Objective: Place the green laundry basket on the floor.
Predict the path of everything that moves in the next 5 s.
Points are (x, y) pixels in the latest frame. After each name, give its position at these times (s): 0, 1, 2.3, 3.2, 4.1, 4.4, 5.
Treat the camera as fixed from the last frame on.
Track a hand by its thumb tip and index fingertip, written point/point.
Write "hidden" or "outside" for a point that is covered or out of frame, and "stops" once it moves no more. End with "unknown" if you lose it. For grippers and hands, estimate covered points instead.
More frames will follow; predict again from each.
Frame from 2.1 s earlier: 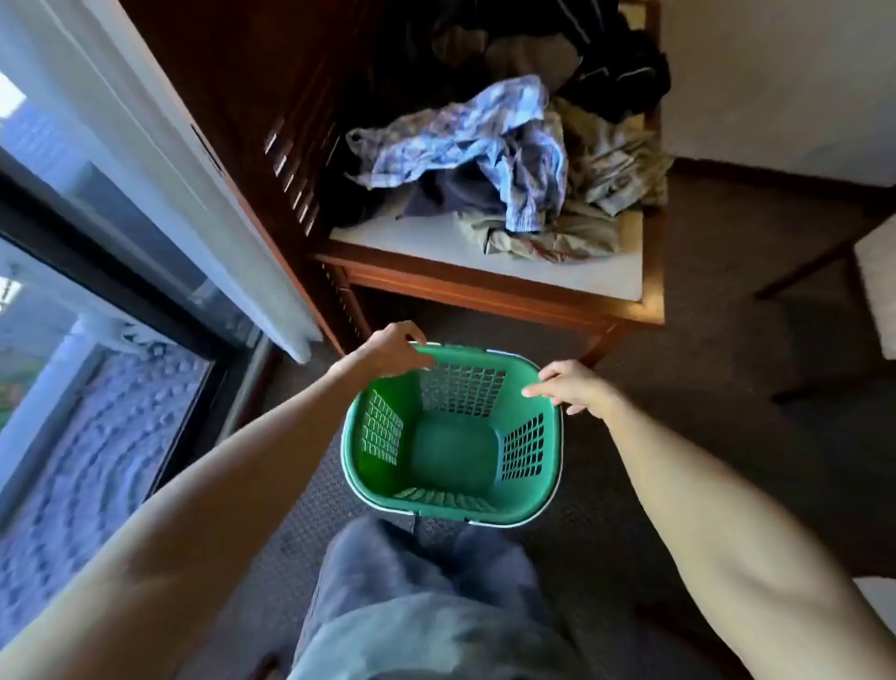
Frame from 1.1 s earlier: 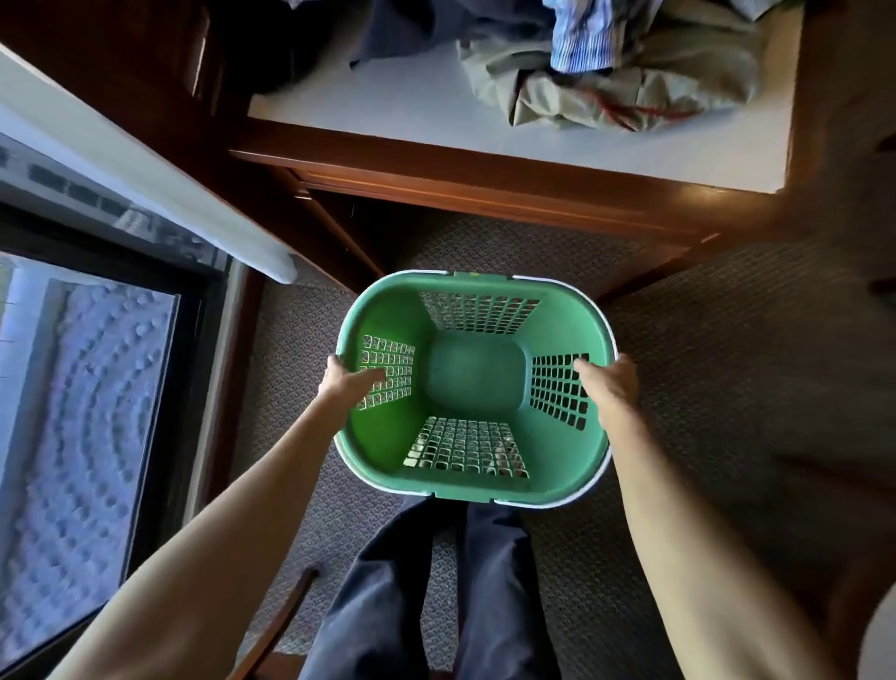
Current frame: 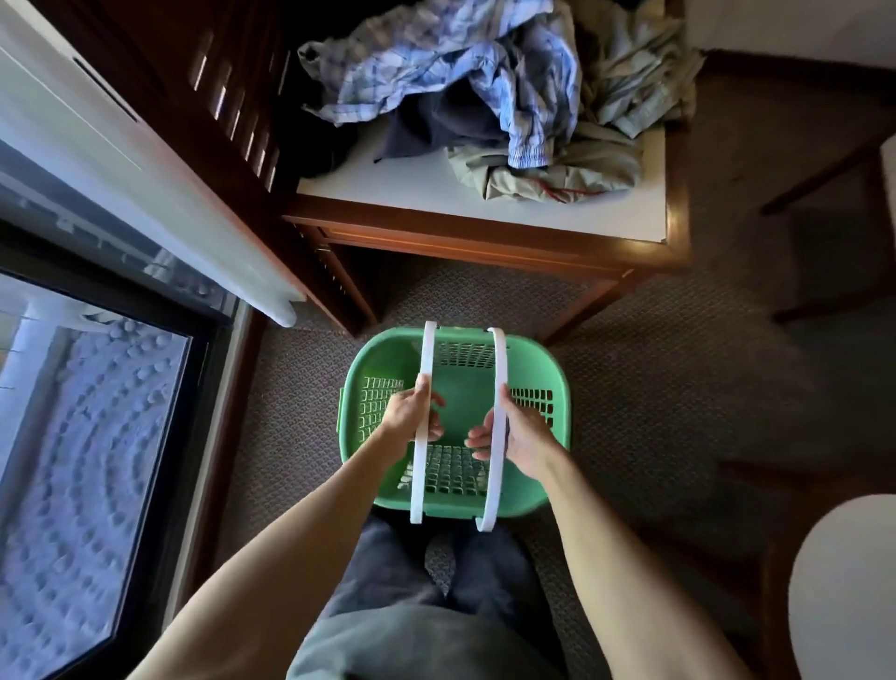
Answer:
green laundry basket: (455, 423) (532, 476) outside outside outside outside outside
left hand: (428, 374)/(443, 409) (549, 414)/(547, 453) (895, 296)/outside (892, 31)/outside outside outside outside
right hand: (500, 387)/(485, 426) (603, 419)/(589, 462) outside outside outside outside outside

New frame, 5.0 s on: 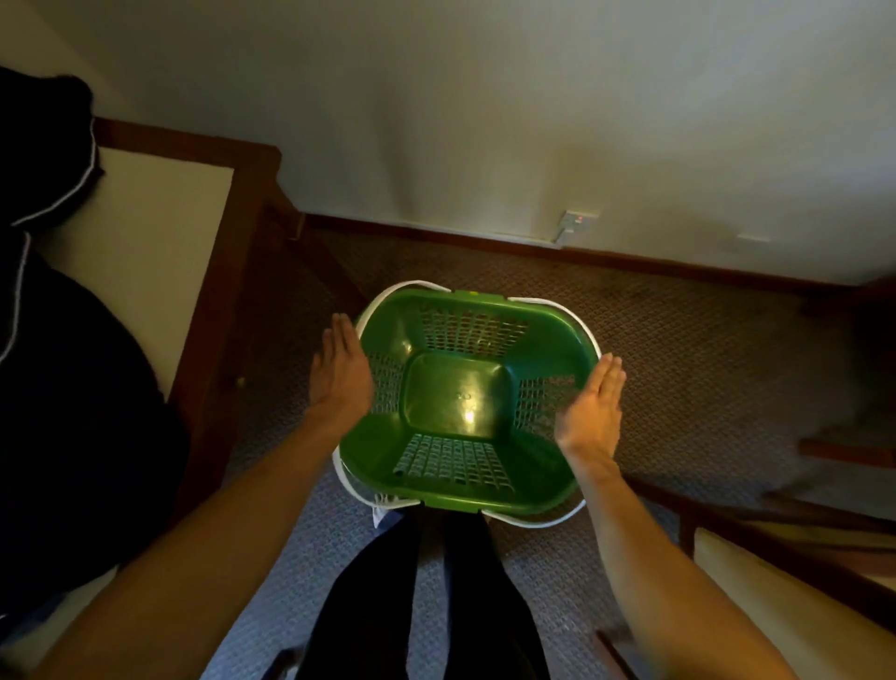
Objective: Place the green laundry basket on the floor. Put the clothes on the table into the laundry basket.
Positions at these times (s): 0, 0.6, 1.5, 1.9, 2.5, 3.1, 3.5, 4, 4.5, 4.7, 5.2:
green laundry basket: (465, 401) (464, 412) (462, 439) (462, 439) (462, 439) hidden hidden hidden hidden hidden hidden
left hand: (361, 362)/(337, 319) (357, 390)/(320, 357) (345, 430)/(334, 412) (18, 643)/(30, 593) outside outside outside outside outside outside outside
right hand: (567, 411)/(615, 359) (571, 427)/(609, 377) (443, 417)/(454, 371) (194, 514)/(180, 471) outside outside outside outside outside outside outside

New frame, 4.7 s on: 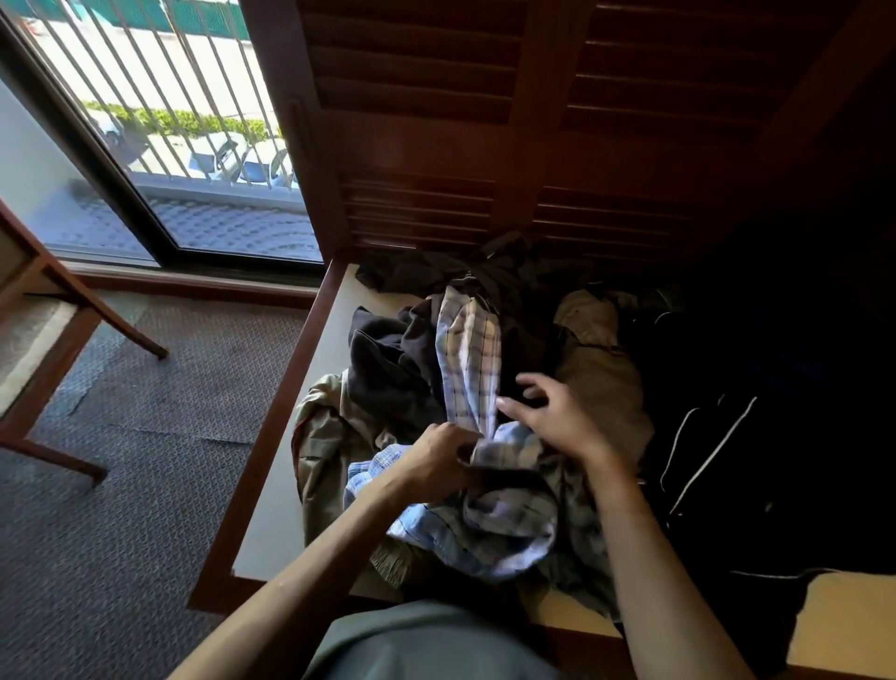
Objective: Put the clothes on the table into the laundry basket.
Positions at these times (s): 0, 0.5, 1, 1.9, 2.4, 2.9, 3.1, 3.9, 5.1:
blue plaid garment: (483, 484) (468, 497) (458, 497) (540, 480) (542, 468) (535, 468) (551, 472) (550, 467) (561, 487)
dark grey drawstring garment: (395, 365) (395, 365) (395, 365) (432, 358) (441, 341) (384, 304) (406, 367) (418, 350) (445, 358)
left hand: (478, 471)/(473, 471) (416, 391)/(413, 354) (474, 559)/(470, 483) (459, 413)/(459, 391) (455, 397)/(443, 368) (366, 299)/(370, 260) (414, 373)/(422, 346) (474, 385)/(457, 344) (550, 402)/(529, 354)
right hand: (498, 410)/(514, 384) (493, 460)/(479, 466) (469, 589)/(478, 506) (479, 487)/(495, 455) (483, 483)/(498, 428) (494, 474)/(515, 421) (487, 480)/(515, 422) (484, 468)/(509, 430) (476, 477)/(515, 429)

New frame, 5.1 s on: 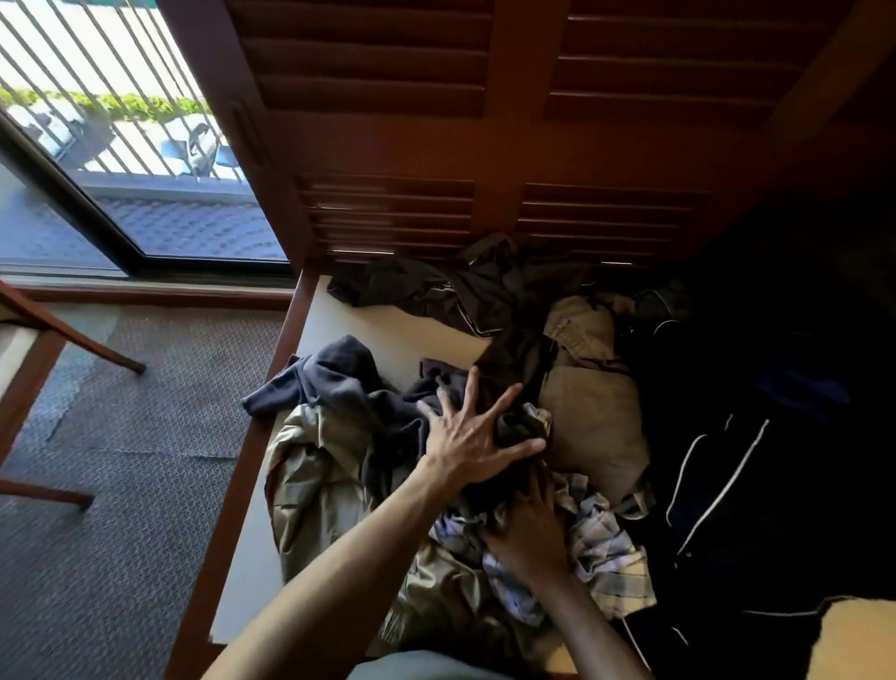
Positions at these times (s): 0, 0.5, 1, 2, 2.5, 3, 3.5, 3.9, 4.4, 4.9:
blue plaid garment: (560, 540) (558, 535) (554, 526) outside outside outside outside stops
dark grey drawstring garment: (420, 414) (416, 416) (406, 423) (549, 470) outside outside outside outside stops
left hand: (544, 441)/(519, 382) (509, 427)/(492, 407) (417, 440)/(397, 439) (684, 559)/(712, 526) unknown
right hand: (467, 522)/(508, 461) (483, 518)/(498, 472) (473, 589)/(474, 508) outside outside outside outside outside outside outside

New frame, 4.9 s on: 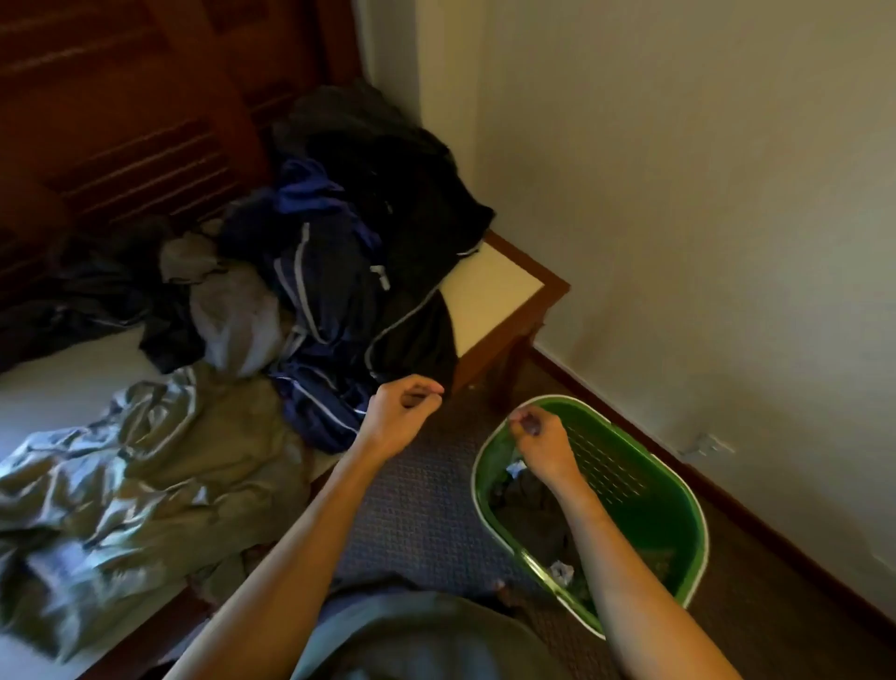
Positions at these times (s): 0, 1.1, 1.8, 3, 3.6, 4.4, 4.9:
khaki garment with red trim: (154, 491) (41, 493) (79, 457) (6, 483) (36, 487) outside outside
dark shorts with white piping: (105, 287) (105, 287) (105, 287) (105, 287) (110, 318) (99, 360) (128, 391)
left hand: (437, 399)/(442, 394) (94, 502)/(49, 471) (67, 446)/(14, 459) (8, 375)/outside (99, 389)/(72, 386) (109, 390)/(115, 368) (64, 490)/outside
right hand: (514, 427)/(510, 429) (190, 384)/(186, 387) (130, 446)/(168, 422) (80, 317)/(98, 299) (114, 301)/(116, 293) (138, 386)/(142, 375) (131, 431)/(131, 394)

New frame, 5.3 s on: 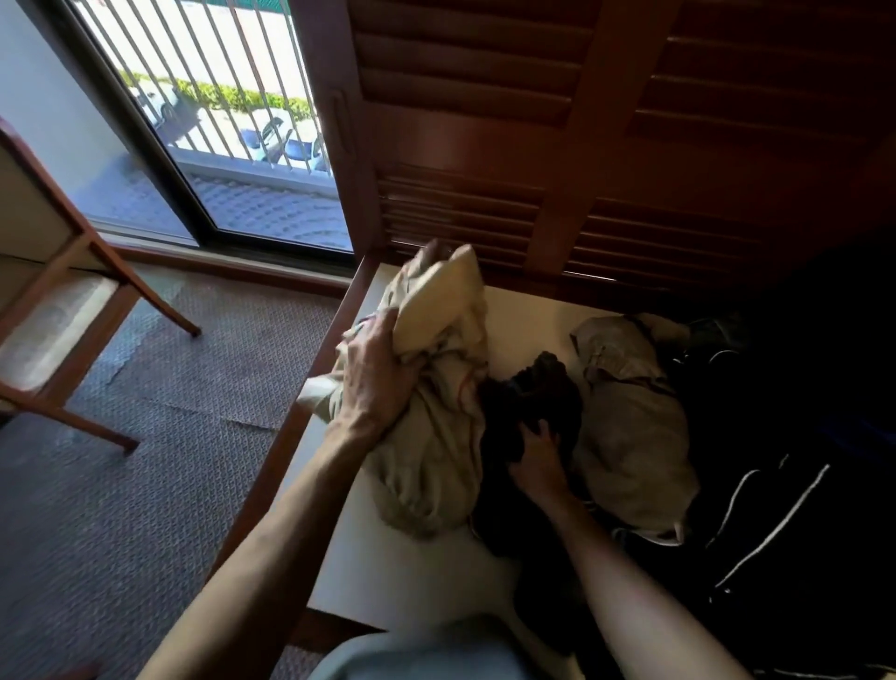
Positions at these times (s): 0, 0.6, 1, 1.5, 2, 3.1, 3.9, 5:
khaki garment with red trim: (417, 393) (393, 434) (372, 438) (362, 460) (375, 424) (396, 462) (392, 468) outside
dark shorts with white piping: (529, 449) (514, 425) (514, 425) (514, 425) (514, 425) (514, 425) (517, 440) hidden
left hand: (428, 347)/(402, 299) (396, 465)/(383, 417) (374, 457)/(380, 408) (436, 396)/(433, 387) (407, 444)/(412, 415) (474, 499)/(448, 423) (453, 467)/(437, 439) outside
right hand: (504, 461)/(514, 425) (437, 401)/(449, 363) (398, 440)/(390, 404) (398, 546)/(377, 501) (427, 501)/(412, 454) (489, 493)/(515, 419) (486, 450)/(502, 454) outside

